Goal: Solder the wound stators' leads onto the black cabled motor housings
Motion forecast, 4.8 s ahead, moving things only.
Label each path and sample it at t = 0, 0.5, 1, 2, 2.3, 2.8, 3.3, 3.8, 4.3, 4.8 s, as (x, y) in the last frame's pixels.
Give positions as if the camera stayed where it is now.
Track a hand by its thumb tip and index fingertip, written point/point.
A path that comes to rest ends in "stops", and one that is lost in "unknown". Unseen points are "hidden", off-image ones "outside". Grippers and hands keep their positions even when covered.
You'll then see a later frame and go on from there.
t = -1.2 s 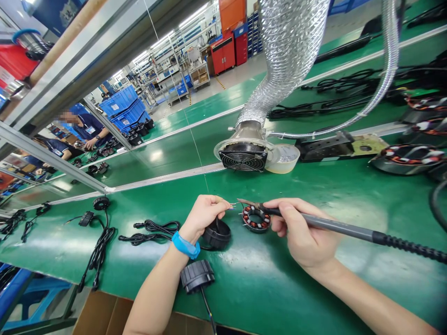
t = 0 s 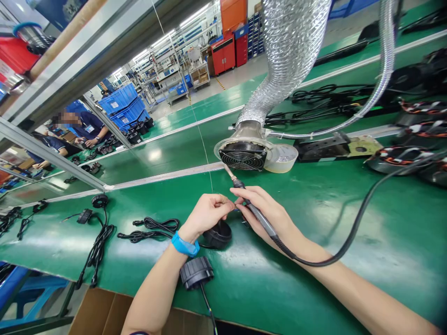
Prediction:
grey soldering iron: (257, 213) (258, 215) (260, 209) (310, 227) (319, 220) (316, 223) (318, 222) (303, 224) (262, 216) (252, 215)
right hand: (241, 203)/(229, 191) (244, 206)/(233, 194) (243, 204)/(237, 191) (273, 207)/(262, 215) (282, 202)/(269, 210) (278, 205)/(266, 212) (281, 204)/(268, 211) (268, 205)/(258, 206) (245, 208)/(235, 195) (244, 207)/(229, 195)

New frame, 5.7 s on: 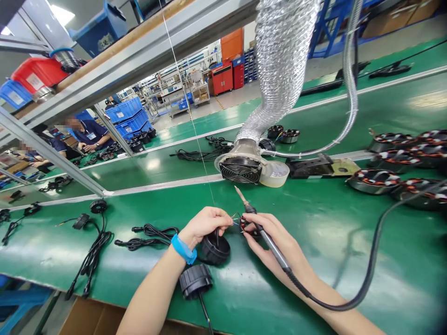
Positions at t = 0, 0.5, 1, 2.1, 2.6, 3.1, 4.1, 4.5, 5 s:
grey soldering iron: (264, 235) (268, 232) (267, 233) (306, 264) (313, 264) (314, 263) (322, 267) stops
left hand: (236, 222)/(230, 226) (238, 224)/(231, 228) (241, 225)/(230, 229) (236, 224)/(229, 228) (237, 224)/(230, 227) (237, 223)/(229, 228) (246, 230)/(235, 233) (231, 222)/(223, 228) (231, 216)/(226, 225)
right hand: (248, 229)/(241, 215) (249, 228)/(250, 211) (247, 228)/(250, 208) (275, 239)/(265, 240) (282, 238)/(270, 239) (283, 238)/(271, 237) (287, 239)/(274, 238) (290, 238)/(276, 237) (290, 239)/(277, 238)

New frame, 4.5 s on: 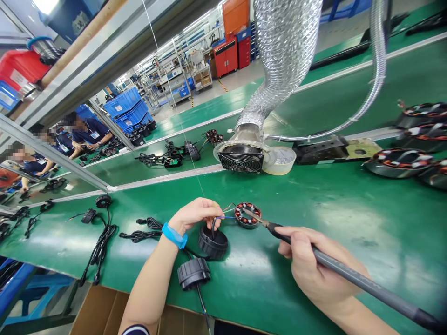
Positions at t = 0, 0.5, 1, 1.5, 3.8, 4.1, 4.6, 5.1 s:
black cabled motor housing: (213, 242) (213, 237) (210, 232) (210, 236) (192, 190) stops
thin solder wire: hidden hidden hidden hidden (175, 146) (188, 141) (176, 152) hidden
left hand: (229, 214)/(222, 220) (229, 208)/(225, 216) (227, 209)/(218, 214) (226, 211)/(219, 216) (179, 164)/(185, 172) (189, 214)/(192, 220) (208, 228)/(208, 227) (215, 203)/(226, 209)

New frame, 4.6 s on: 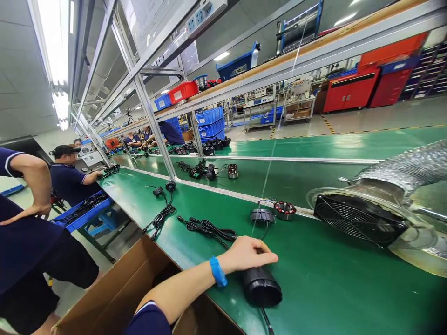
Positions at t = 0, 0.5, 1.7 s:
left hand: (277, 261)/(275, 261) (299, 242)/(310, 256) (307, 257)/(293, 261)

